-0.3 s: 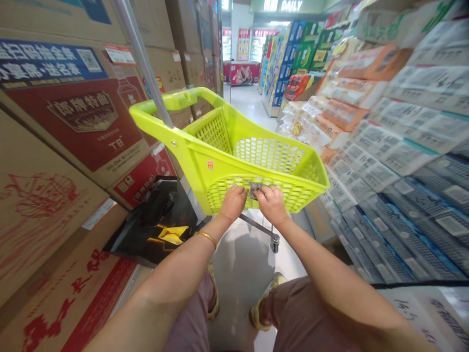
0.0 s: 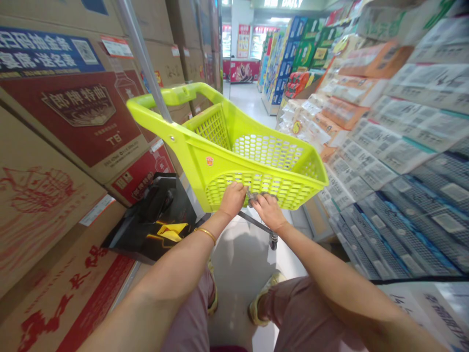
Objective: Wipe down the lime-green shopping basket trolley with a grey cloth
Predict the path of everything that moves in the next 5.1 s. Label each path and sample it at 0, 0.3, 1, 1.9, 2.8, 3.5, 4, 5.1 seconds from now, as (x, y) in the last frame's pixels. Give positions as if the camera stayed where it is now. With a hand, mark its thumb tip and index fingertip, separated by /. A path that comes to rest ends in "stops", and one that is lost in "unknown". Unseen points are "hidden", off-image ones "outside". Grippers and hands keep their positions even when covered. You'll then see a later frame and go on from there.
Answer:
grey cloth: (251, 198) (252, 189) (261, 191) (268, 186) (254, 193) (259, 180) (248, 199) (249, 205)
right hand: (255, 205)/(251, 201) (256, 201)/(248, 194) (267, 201)/(253, 192) (266, 200)/(257, 189) (256, 201)/(249, 196) (261, 186)/(254, 177) (249, 208)/(245, 205) (250, 213)/(247, 212)

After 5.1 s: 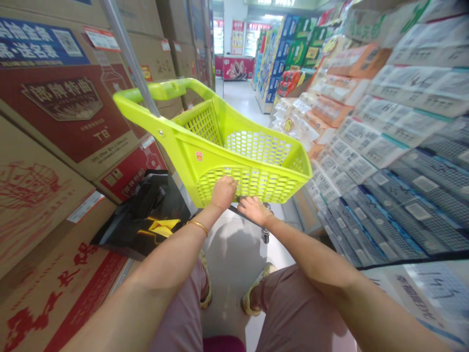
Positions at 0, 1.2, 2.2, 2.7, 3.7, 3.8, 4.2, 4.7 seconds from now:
grey cloth: (241, 200) (242, 189) (249, 183) (255, 177) (255, 170) (253, 173) (247, 192) (256, 170)
left hand: (235, 185)/(235, 189) (235, 185)/(235, 188) (242, 181)/(242, 179) (247, 176)/(248, 171) (242, 173)/(243, 174) stops
right hand: (242, 208)/(239, 208) (241, 196)/(237, 193) (249, 187)/(245, 182) (254, 185)/(250, 177) (257, 176)/(254, 166) (254, 177)/(252, 168) (247, 199)/(245, 198) (259, 177)/(256, 169)

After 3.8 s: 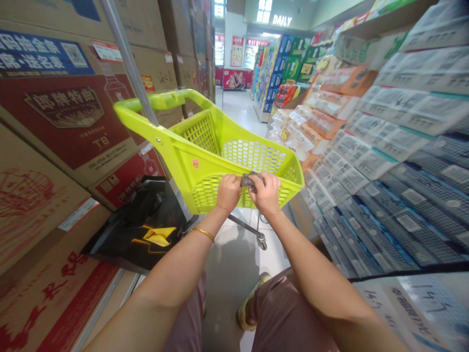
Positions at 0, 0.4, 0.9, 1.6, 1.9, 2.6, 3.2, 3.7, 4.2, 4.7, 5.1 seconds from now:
grey cloth: (250, 182) (244, 200) (254, 179) (243, 196) (253, 181) (245, 198) (247, 185) (246, 203) (248, 185) (245, 203) (249, 189)
left hand: (240, 183)/(241, 183) (240, 182)/(241, 181) (239, 183)/(239, 181) (237, 188)/(238, 178) (238, 194)/(239, 186) (243, 189)/(239, 186) (241, 192)/(238, 191) stops
right hand: (251, 186)/(249, 177) (243, 208)/(242, 206) (256, 187)/(253, 178) (243, 204)/(240, 200) (255, 187)/(253, 179) (247, 206)/(244, 203) (249, 192)/(247, 184) (246, 210)/(245, 208) (250, 191)/(248, 184) (245, 210)/(245, 208) (252, 191)/(250, 187)

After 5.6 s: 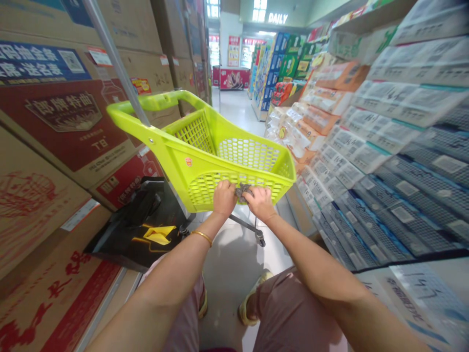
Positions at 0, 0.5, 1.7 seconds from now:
grey cloth: (243, 192) (252, 182) (252, 193)
left hand: (235, 192)/(235, 190) (246, 188)/(243, 185) (249, 179)/(245, 182)
right hand: (246, 198)/(243, 194) (255, 189)/(254, 182) (253, 198)/(249, 196)

